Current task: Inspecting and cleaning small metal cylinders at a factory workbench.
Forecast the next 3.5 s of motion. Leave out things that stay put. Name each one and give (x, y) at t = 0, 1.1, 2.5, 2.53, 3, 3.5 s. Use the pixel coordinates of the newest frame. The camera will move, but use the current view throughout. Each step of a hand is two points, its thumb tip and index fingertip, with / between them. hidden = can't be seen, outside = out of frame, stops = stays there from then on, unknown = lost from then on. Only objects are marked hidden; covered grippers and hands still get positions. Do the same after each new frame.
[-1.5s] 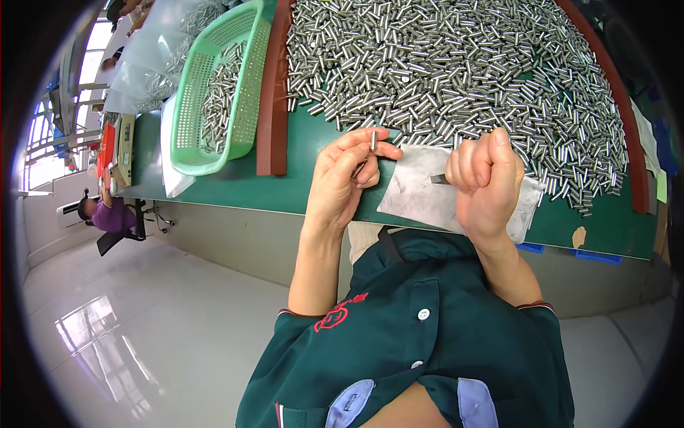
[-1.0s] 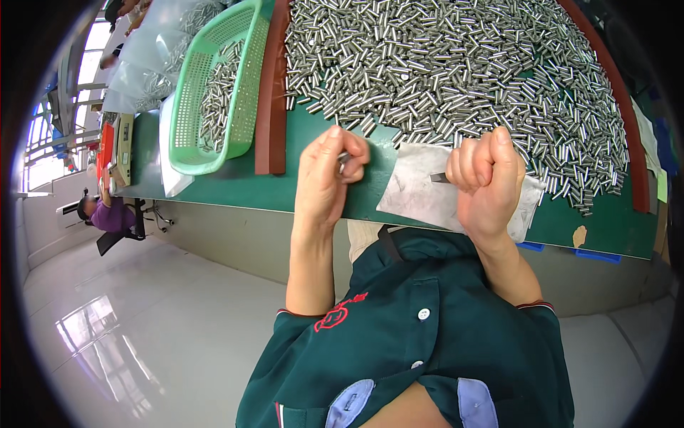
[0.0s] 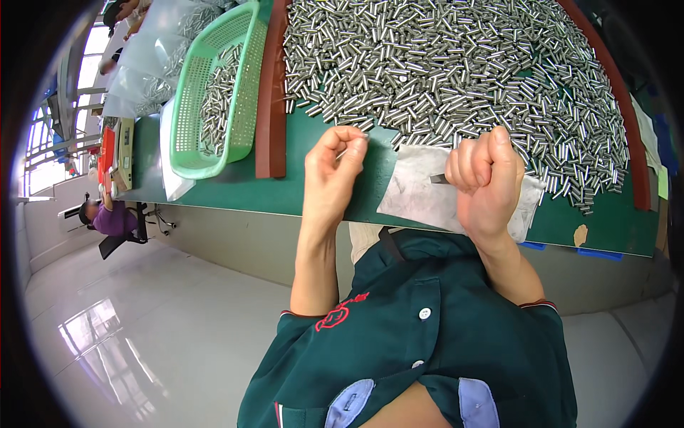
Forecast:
small metal cylinder: (363, 136) (422, 179) (410, 174) (400, 170) hidden hidden
small metal cylinder: hidden hidden hidden hidden (367, 126) (372, 140)
left hand: (358, 141)/(360, 140) (407, 182)/(404, 179) (402, 176)/(400, 173) (396, 169)/(396, 165) (360, 137)/(355, 137) (367, 141)/(373, 139)

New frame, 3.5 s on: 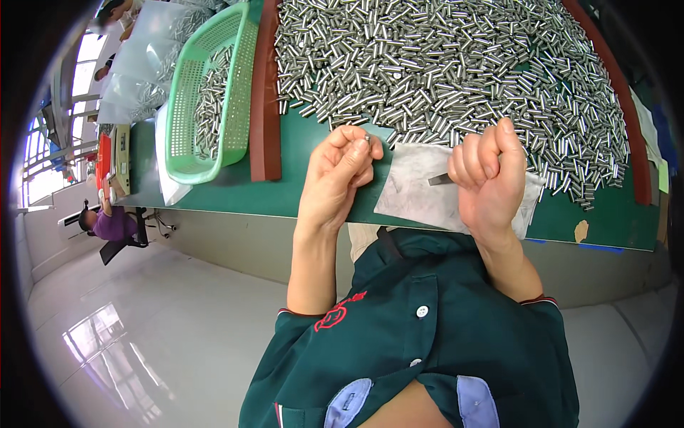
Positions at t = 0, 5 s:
left hand: (362, 140)/(367, 138) (345, 133)/(336, 131)

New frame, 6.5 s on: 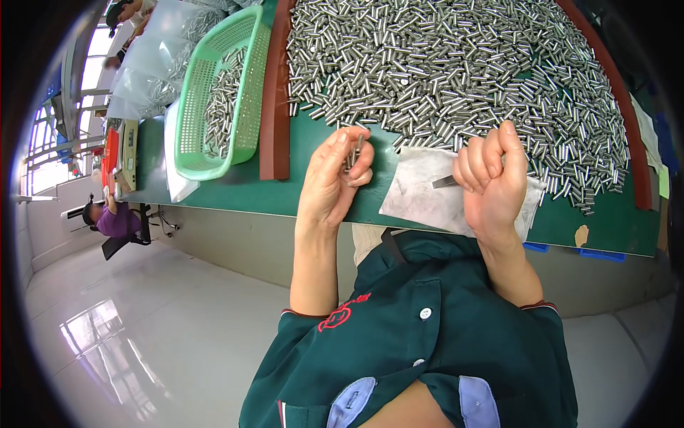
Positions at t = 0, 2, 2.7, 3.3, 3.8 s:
flat metal scraper blade: hidden (450, 181) (445, 183) (440, 185) (437, 184)
small metal cylinder: (360, 141) (425, 184) (411, 176) (396, 168) hidden
left hand: (346, 137)/(362, 136) (419, 188)/(410, 186) (422, 185)/(413, 188) (387, 160)/(399, 166) (192, 117)/(200, 108)

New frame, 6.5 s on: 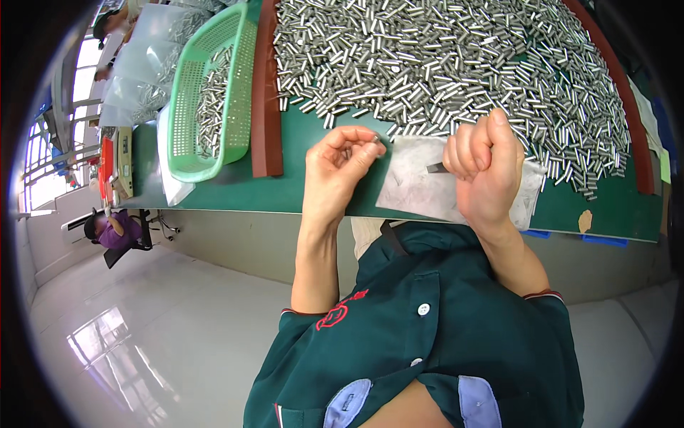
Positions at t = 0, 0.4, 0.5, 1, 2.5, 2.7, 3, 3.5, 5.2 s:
small metal cylinder: (376, 140) (423, 168) (423, 169) (423, 169) hidden hidden hidden hidden hidden
small metal cylinder: hidden hidden hidden hidden hidden hidden (363, 127) (346, 140) hidden
left hand: (375, 146)/(374, 139) (415, 174)/(409, 172) (413, 174)/(410, 172) (414, 175)/(410, 172) (363, 126)/(353, 126) (358, 124)/(353, 119) (355, 129)/(363, 126) (327, 122)/(350, 126) (349, 131)/(357, 123)
right hand: (495, 112)/(484, 166) (509, 109)/(495, 159) unknown

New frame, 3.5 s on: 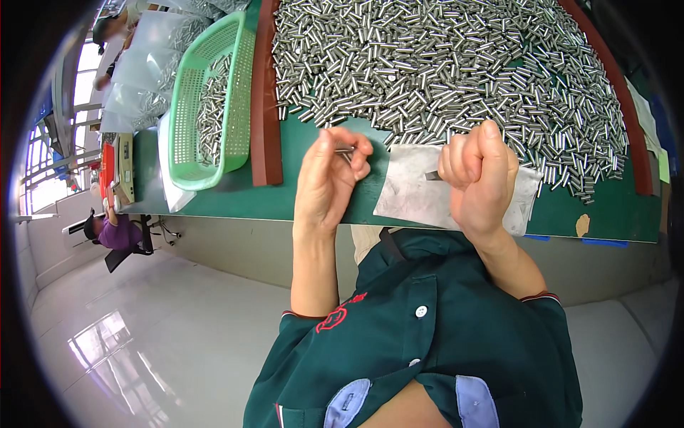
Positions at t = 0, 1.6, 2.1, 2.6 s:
small metal cylinder: hidden (353, 139) (412, 182) (416, 183)
left hand: (325, 132)/(348, 136) (347, 141)/(354, 133) (411, 189)/(402, 185) (405, 189)/(399, 188)

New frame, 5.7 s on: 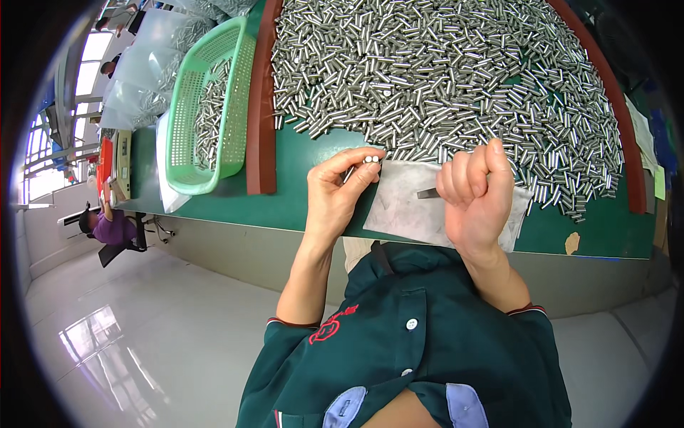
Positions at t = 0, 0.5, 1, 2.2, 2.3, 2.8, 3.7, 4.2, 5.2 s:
bunch of small metal cylinders: (371, 159) (345, 151) (338, 173) hidden hidden hidden hidden hidden hidden
small metal cylinder: hidden hidden hidden hidden (331, 141) (347, 149) (405, 197) stops
left hand: (373, 169)/(378, 156) (334, 150)/(359, 143) (319, 149)/(343, 156) (330, 132)/(324, 132) (319, 138)/(325, 138) (343, 150)/(354, 140) (400, 205)/(395, 195) (400, 203)/(392, 205) (399, 202)/(393, 203)

